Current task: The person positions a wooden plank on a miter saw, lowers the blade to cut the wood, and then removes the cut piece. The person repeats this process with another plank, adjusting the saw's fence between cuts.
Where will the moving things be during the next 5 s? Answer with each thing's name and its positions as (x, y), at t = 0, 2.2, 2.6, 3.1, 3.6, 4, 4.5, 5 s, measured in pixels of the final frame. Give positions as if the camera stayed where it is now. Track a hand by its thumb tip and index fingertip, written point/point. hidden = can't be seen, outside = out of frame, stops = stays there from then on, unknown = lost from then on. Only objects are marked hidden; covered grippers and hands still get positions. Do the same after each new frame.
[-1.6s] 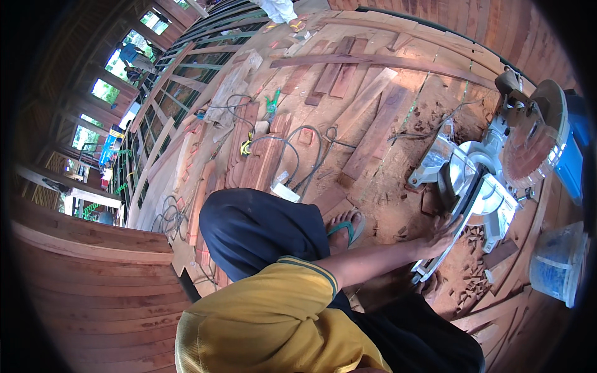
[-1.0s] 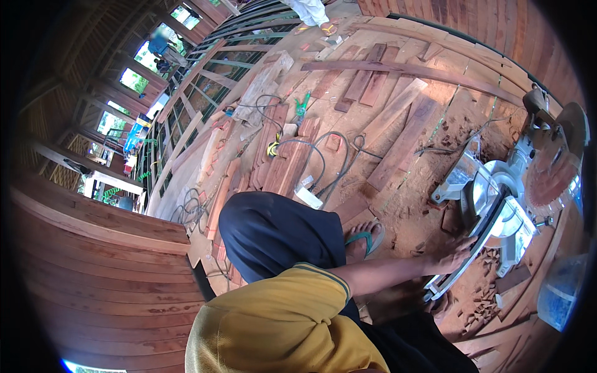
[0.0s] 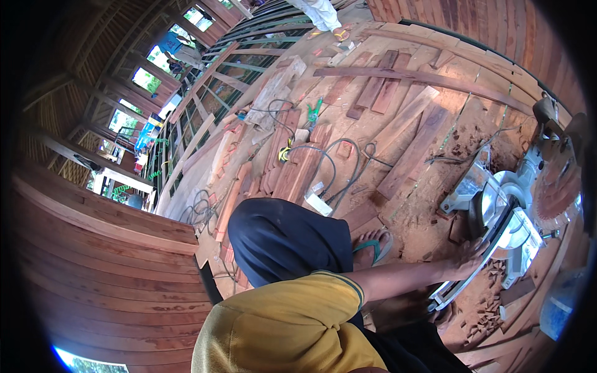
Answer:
left hand: (475, 265)/(482, 253) (477, 257)/(482, 246) (468, 260)/(466, 258) (462, 256)/(463, 253) (440, 240)/(442, 234) (445, 239)/(443, 228) (437, 246)/(437, 238) (422, 224)/(419, 215)

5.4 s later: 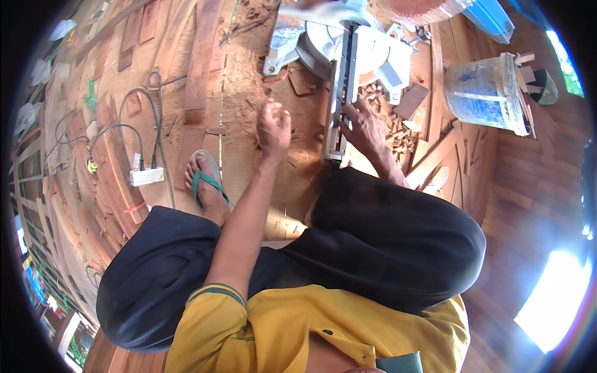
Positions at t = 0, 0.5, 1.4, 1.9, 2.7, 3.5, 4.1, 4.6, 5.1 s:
left hand: (286, 113)/(275, 100) (288, 107)/(276, 97) (283, 110)/(274, 104) (284, 112)/(276, 106) (282, 117)/(275, 112) (283, 118)/(275, 113) (281, 118)/(274, 113) (242, 110)/(233, 104) (74, 147)/(69, 150)
right hand: (341, 123)/(344, 112) (343, 108)/(346, 106) (349, 115)/(347, 113) (352, 103)/(350, 95) (351, 86)/(351, 79) (351, 87)/(349, 76) (350, 86)/(348, 75) (347, 86)/(345, 81) (352, 76)/(349, 69)

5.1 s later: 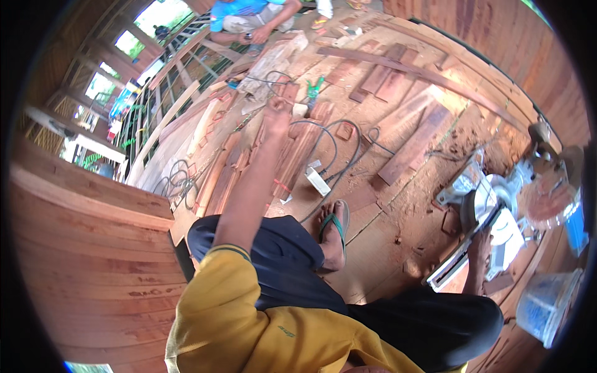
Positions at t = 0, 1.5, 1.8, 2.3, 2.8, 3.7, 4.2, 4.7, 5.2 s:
left hand: (288, 104)/(281, 100) (242, 172)/(244, 156) (252, 176)/(253, 160) (253, 178)/(254, 162) (249, 176)/(252, 160) (247, 174)/(250, 158) (247, 174)/(251, 157) (255, 176)/(256, 158) (153, 132)/(156, 126)

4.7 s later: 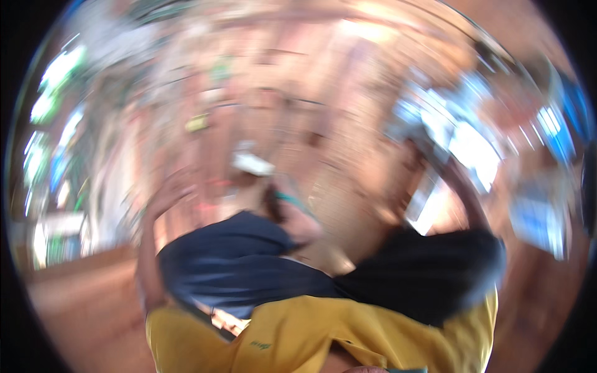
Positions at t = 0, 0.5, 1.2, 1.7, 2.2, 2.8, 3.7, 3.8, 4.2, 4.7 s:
left hand: (189, 187)/(184, 168) (85, 190)/(86, 182) (205, 209)/(199, 175) (203, 216)/(195, 186) (209, 218)/(206, 183) (211, 218)/(208, 181) (386, 109)/(381, 109) (381, 106)/(379, 107) (372, 108)/(367, 109) (410, 207)/(409, 209)
right hand: (436, 167)/(436, 164) (443, 161)/(442, 160) (446, 163)/(446, 162) (469, 193)/(468, 191) (438, 179)/(440, 174) (436, 176)/(437, 174) (424, 246)/(423, 248) (427, 249)/(426, 251) (427, 234)/(431, 228) (408, 220)/(410, 215)

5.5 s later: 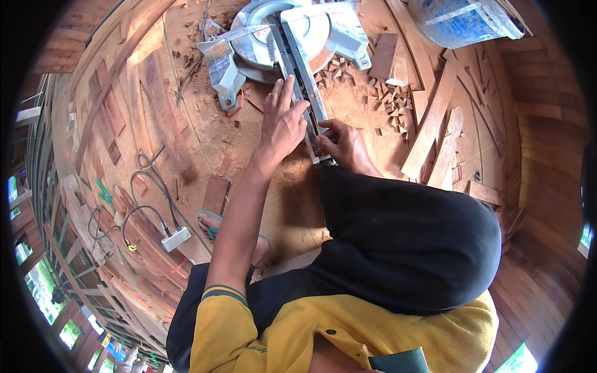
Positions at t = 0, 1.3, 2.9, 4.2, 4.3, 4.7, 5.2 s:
thin metal pick: (323, 133) (313, 118) (307, 102) (306, 98) (306, 98) (308, 101) (311, 108)
left hand: (299, 116)/(305, 102) (308, 117)/(307, 102) (295, 98)/(297, 86) (292, 97)/(300, 87) (293, 97)/(300, 87) (305, 94)/(302, 88) (300, 92)/(300, 89)
right hand: (319, 138)/(321, 127) (317, 121)/(314, 122) (315, 110)/(318, 106) (309, 103)/(315, 103) (309, 103)/(315, 103) (312, 104)/(317, 103) (317, 112)/(323, 113)

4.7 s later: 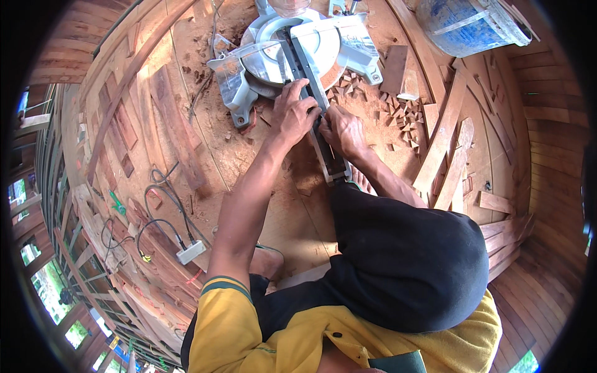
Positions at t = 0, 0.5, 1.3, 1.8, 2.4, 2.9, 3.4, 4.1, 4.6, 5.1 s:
left hand: (317, 111)/(314, 105) (313, 108)/(313, 106) (305, 116)/(316, 107) (311, 120)/(314, 106) (312, 119)/(313, 108) (316, 118)/(314, 108) (317, 117)/(314, 108) (315, 113)/(313, 110) (316, 117)/(312, 115) (314, 112)/(310, 109)

